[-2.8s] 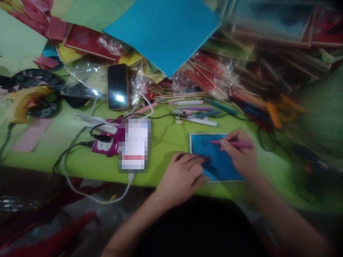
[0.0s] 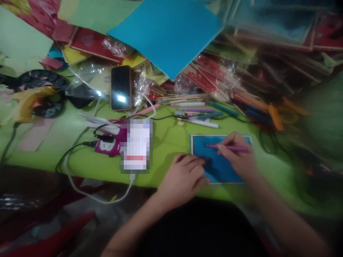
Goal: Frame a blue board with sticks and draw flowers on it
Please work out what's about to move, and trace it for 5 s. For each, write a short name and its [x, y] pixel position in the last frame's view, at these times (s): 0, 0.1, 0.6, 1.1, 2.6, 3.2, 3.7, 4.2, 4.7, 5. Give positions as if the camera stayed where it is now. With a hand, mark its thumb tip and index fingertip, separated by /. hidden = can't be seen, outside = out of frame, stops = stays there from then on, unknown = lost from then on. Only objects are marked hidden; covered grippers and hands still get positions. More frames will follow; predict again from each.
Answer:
pink marker: [229, 148] [230, 147] [237, 143] [236, 145] [235, 143] [236, 144] [237, 144] stops
right hand: [217, 143]/[222, 148] [220, 142]/[225, 147] [225, 138]/[231, 142] [224, 139]/[228, 144] [225, 137]/[228, 143] [225, 138]/[229, 144] [227, 139]/[231, 145] [226, 138]/[231, 145] stops

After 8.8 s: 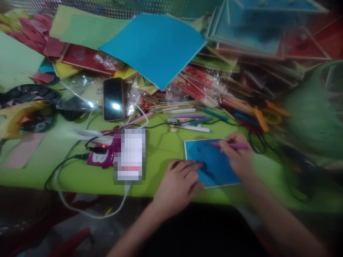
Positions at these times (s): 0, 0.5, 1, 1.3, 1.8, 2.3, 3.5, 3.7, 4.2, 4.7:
pink marker: [229, 146] [231, 144] [237, 150] [237, 151] [234, 152] [233, 151] [238, 151] [241, 152] [215, 181] [215, 180]
left hand: [204, 182]/[199, 183] [204, 182]/[199, 183] [204, 183]/[200, 183] [204, 183]/[199, 182] [204, 183]/[199, 183] [204, 183]/[199, 182] [202, 181]/[198, 183] [199, 178]/[197, 180] [187, 168]/[193, 168] [185, 175]/[193, 172]
right hand: [220, 140]/[224, 145] [221, 141]/[224, 143] [222, 146]/[223, 145] [221, 146]/[225, 146] [220, 146]/[224, 150] [220, 146]/[223, 150] [222, 145]/[228, 148] [223, 144]/[228, 147] [220, 166]/[218, 162] [208, 178]/[208, 177]

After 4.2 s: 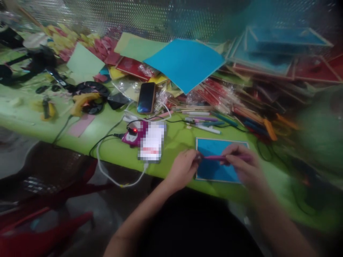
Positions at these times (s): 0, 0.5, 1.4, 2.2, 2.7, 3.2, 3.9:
pink marker: [221, 158] [218, 164] [217, 164] [210, 144] [187, 110] [185, 117] [185, 117]
white marker with red end: [199, 114] [199, 114] [199, 114] hidden hidden hidden [235, 170]
left hand: [197, 160]/[201, 160] [194, 165]/[202, 164] [198, 161]/[198, 161] [189, 152]/[189, 141] [192, 154]/[191, 141] [194, 155]/[194, 143] [213, 172]/[209, 169]
right hand: [226, 155]/[225, 154] [215, 163]/[214, 166] [208, 164]/[209, 165] [208, 142]/[207, 146] [192, 111]/[188, 109] [206, 114]/[204, 114] [236, 170]/[235, 169]

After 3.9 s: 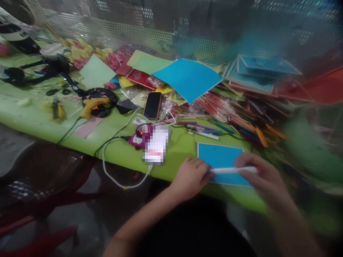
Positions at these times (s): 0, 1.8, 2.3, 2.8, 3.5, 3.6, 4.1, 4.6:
white marker with red end: [234, 170] [230, 145] [230, 145] [236, 145] [231, 146] stops
right hand: [234, 168]/[234, 168] [222, 143]/[226, 147] [222, 143]/[226, 146] [224, 143]/[228, 147] [221, 144]/[226, 147] stops

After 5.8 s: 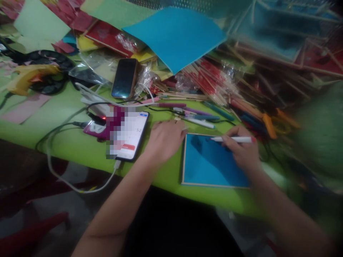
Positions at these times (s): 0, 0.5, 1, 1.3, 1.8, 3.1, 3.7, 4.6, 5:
white marker with red end: [234, 139] [236, 141] [233, 142] [234, 143] [235, 143] [241, 139] [222, 144] [222, 147] [224, 147]
right hand: [222, 136]/[226, 140] [223, 137]/[228, 142] [220, 138]/[226, 142] [221, 139]/[226, 144] [222, 140]/[227, 145] [229, 135]/[233, 139] [215, 143]/[219, 144] [215, 146]/[218, 147] [216, 146]/[220, 147]

